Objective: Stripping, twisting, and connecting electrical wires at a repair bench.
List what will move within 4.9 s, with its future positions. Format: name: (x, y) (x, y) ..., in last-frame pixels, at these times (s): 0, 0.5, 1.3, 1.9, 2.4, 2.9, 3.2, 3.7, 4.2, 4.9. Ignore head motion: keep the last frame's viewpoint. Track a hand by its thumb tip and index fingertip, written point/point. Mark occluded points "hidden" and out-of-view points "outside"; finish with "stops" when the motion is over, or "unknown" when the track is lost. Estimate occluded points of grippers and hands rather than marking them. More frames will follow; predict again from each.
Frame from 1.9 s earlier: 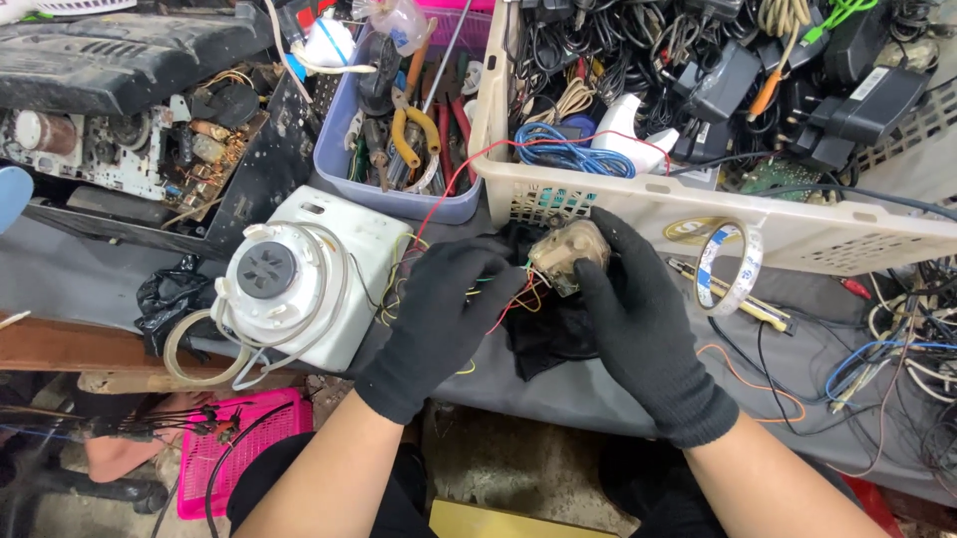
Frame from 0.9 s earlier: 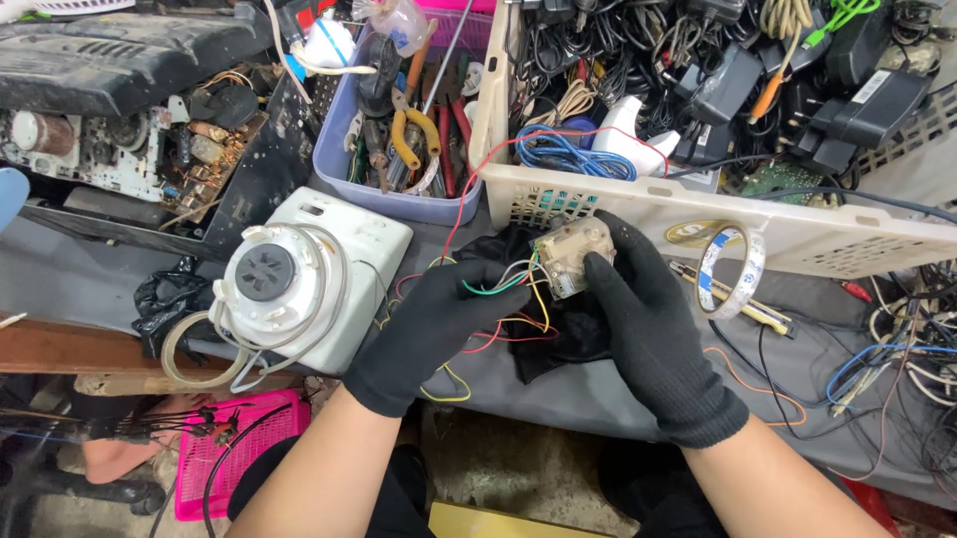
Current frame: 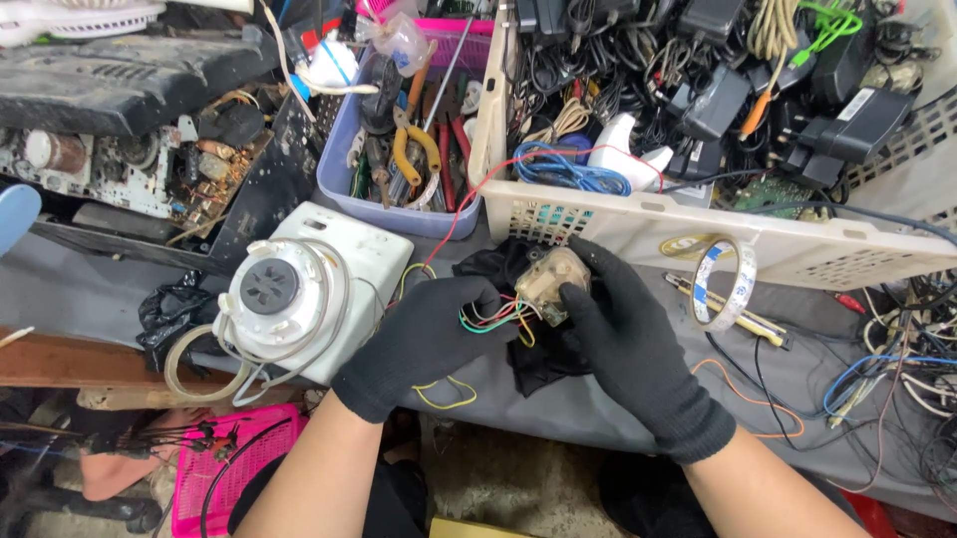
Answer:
translucent beige timer switch with red, yellow and green wires: (552, 284) (561, 276) (632, 265) (666, 259) (558, 310) (531, 337) (549, 340) (586, 338) (581, 362) (543, 371)
left hand: (513, 329)/(483, 324) (489, 301)/(474, 292) (420, 255)/(426, 246) (409, 244)/(428, 237) (437, 248)/(437, 233) (489, 281)/(502, 261) (492, 281)/(505, 259) (456, 262)/(470, 238) (438, 256)/(448, 238) (490, 270)/(504, 255)
right hand: (572, 283)/(576, 242) (585, 275)/(599, 237) (663, 288)/(696, 231) (695, 277)/(722, 218) (572, 299)/(570, 265) (490, 347)/(501, 296) (555, 300)/(534, 279) (632, 259)/(609, 248) (618, 265)/(597, 275) (508, 293)/(514, 278)

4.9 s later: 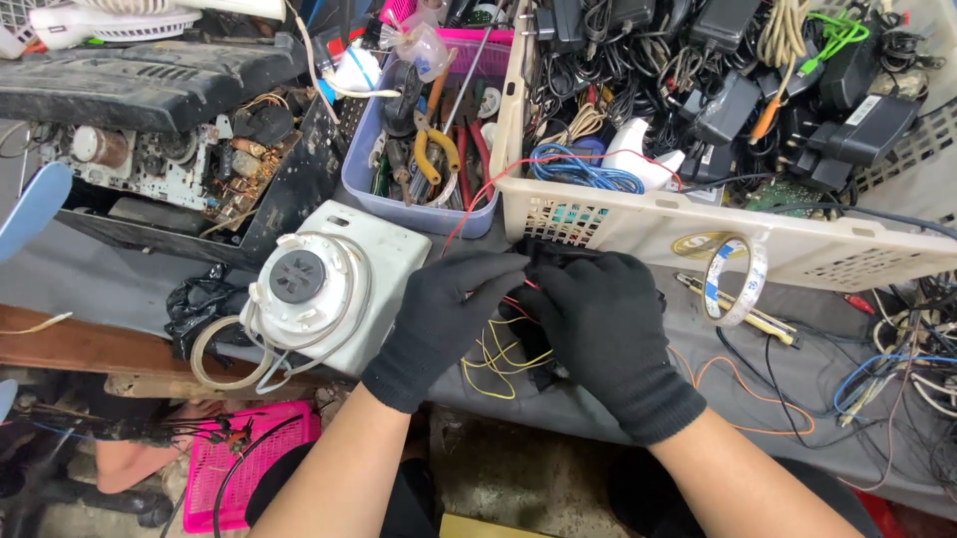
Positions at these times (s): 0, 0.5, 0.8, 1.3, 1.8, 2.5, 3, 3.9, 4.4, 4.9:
left hand: (510, 264)/(523, 251) (451, 229)/(442, 223) (438, 229)/(437, 219) (441, 239)/(448, 232) (470, 251)/(476, 247) (455, 235)/(453, 222) (443, 221)/(442, 208) (420, 254)/(429, 230) (432, 245)/(445, 220) (513, 285)/(537, 269)
right hand: (526, 289)/(532, 274) (562, 291)/(551, 298) (619, 289)/(607, 302) (568, 309)/(587, 248) (510, 375)/(482, 335) (559, 307)/(547, 315) (618, 272)/(586, 303) (813, 260)/(784, 284) (580, 320)/(571, 314) (526, 302)/(534, 267)

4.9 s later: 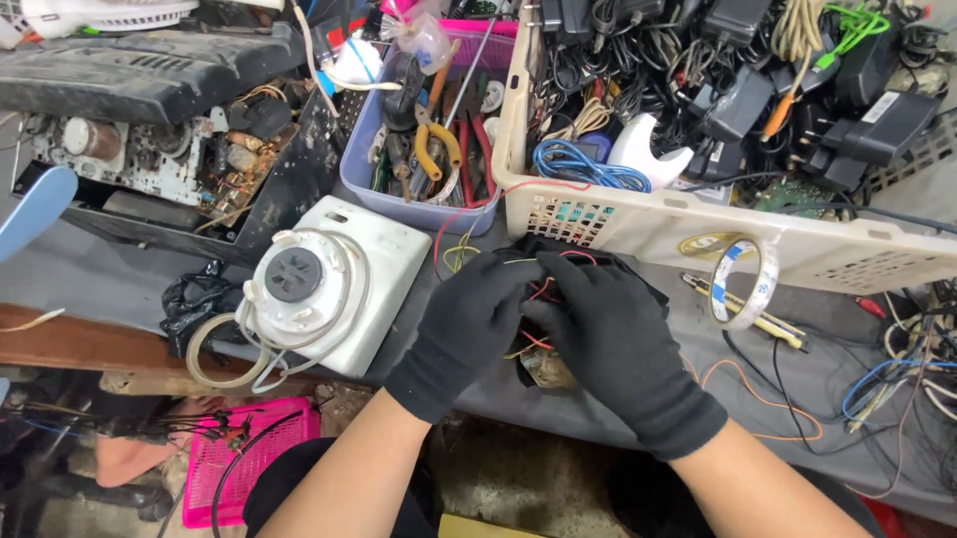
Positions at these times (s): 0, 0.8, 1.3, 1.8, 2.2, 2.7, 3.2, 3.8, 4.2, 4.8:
left hand: (512, 286)/(536, 270) (428, 224)/(435, 211) (428, 229)/(436, 214) (421, 231)/(429, 217) (465, 241)/(465, 226) (450, 237)/(452, 227) (511, 282)/(513, 262) (547, 337)/(551, 332) (555, 331)/(568, 317) (543, 316)/(545, 297)
right hand: (525, 303)/(534, 267) (732, 271)/(705, 295) unknown

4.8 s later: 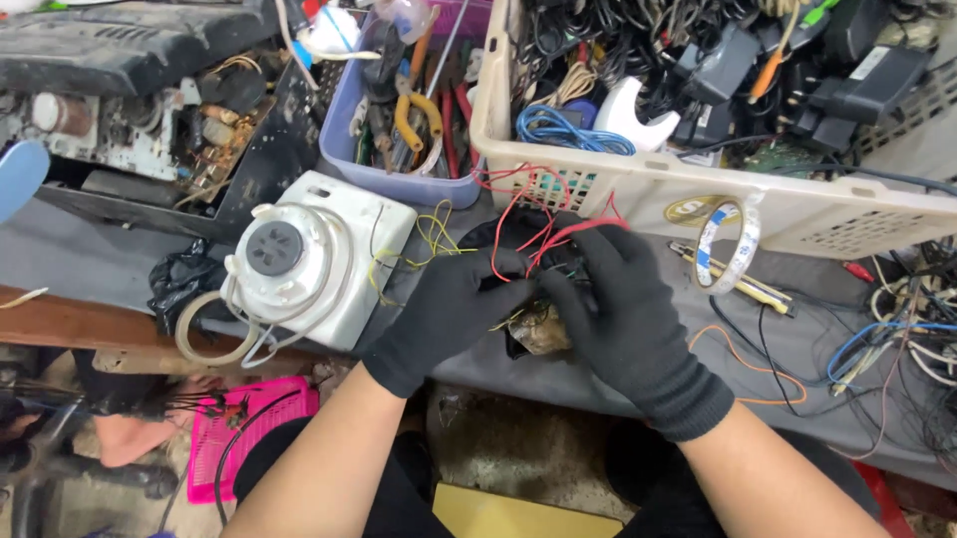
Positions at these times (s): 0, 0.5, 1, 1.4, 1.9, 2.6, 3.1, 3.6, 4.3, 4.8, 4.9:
translucent beige timer switch with red, yellow and green wires: (541, 329) (516, 325) (517, 320) (520, 333) (571, 316) (572, 332) (573, 333) (569, 327) (566, 318) stops
left hand: (529, 288)/(531, 269) (503, 249)/(504, 235) (442, 213)/(451, 208) (437, 207)/(440, 201) (423, 203)/(428, 197) (501, 279)/(476, 337) (533, 277)/(545, 263) (527, 259)/(527, 262) (547, 279)/(559, 267) (542, 261)/(540, 248) (541, 258)/(541, 245)
right hand: (545, 279)/(549, 218) (527, 305)/(528, 223) (536, 307)/(531, 252) (513, 295)/(508, 295) (564, 265)/(562, 275) (547, 276)/(548, 283) (543, 279)/(551, 293) (555, 294)/(546, 276) (560, 277)/(555, 288) (550, 278)/(546, 273) (542, 279)/(540, 272)

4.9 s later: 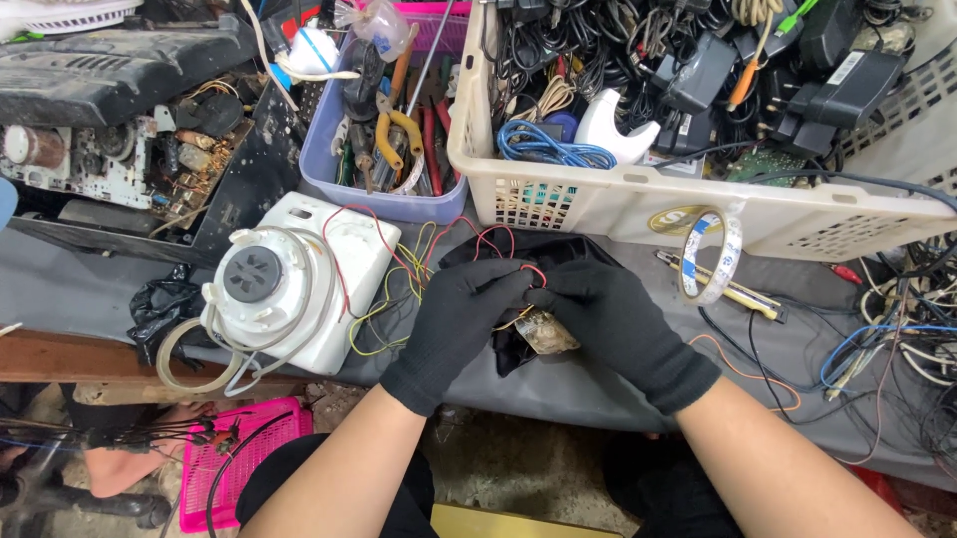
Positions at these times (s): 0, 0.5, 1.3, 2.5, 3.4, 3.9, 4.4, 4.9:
left hand: (523, 269)/(523, 256) (543, 280)/(546, 265) (513, 263)/(522, 259) (525, 276)/(515, 274) (533, 274)/(534, 256) (539, 284)/(545, 252) (541, 297)/(545, 258) (525, 288)/(521, 285)
right hand: (526, 291)/(524, 283) (539, 285)/(528, 283) (525, 277)/(517, 294) (527, 285)/(521, 300) (540, 256)/(527, 256) (542, 260)/(536, 259) (541, 273)/(544, 286) (539, 265)/(538, 262)

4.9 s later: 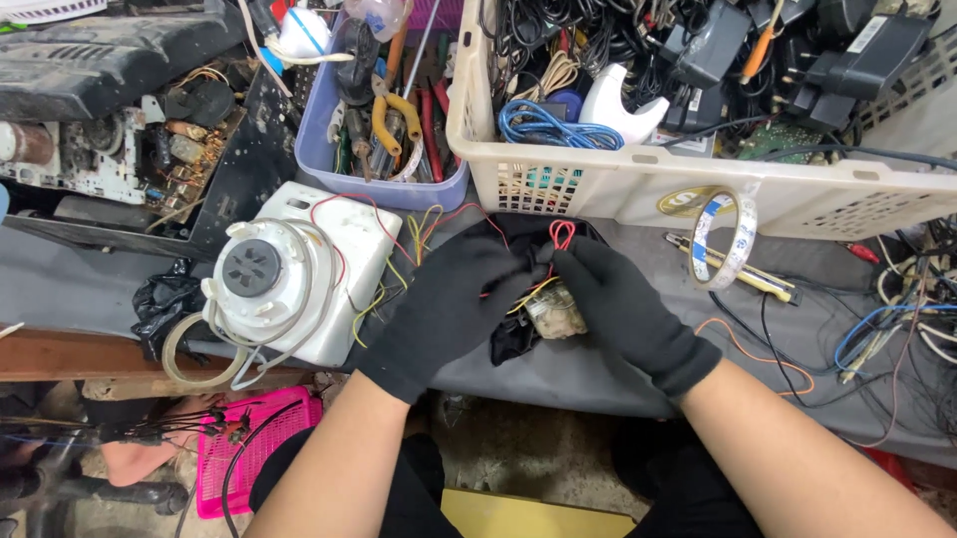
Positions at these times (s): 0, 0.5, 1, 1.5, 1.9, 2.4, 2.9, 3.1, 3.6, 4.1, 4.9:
translucent beige timer switch with red, yellow and green wires: (555, 312) (575, 320) (569, 337) (563, 319) (561, 309) (555, 318) (554, 328) (554, 330) (548, 334) (561, 329) (556, 336)
left hand: (529, 276)/(525, 273) (522, 280)/(512, 278) (511, 255)/(508, 246) (512, 247)/(521, 228) (531, 275)/(539, 235) (541, 260)/(536, 240) (537, 258)/(525, 254) (538, 262)/(529, 259) (550, 259)/(543, 248) (551, 270)/(544, 243) (542, 267)/(547, 251)
right hand: (544, 252)/(542, 249) (552, 248)/(538, 267) (538, 276)/(533, 300) (546, 251)/(535, 272) (550, 243)/(548, 245) (538, 250)/(535, 258) (539, 260)/(525, 274) (538, 258)/(523, 277) (529, 258)/(512, 274) (536, 259)/(521, 266) (537, 277)/(523, 275)

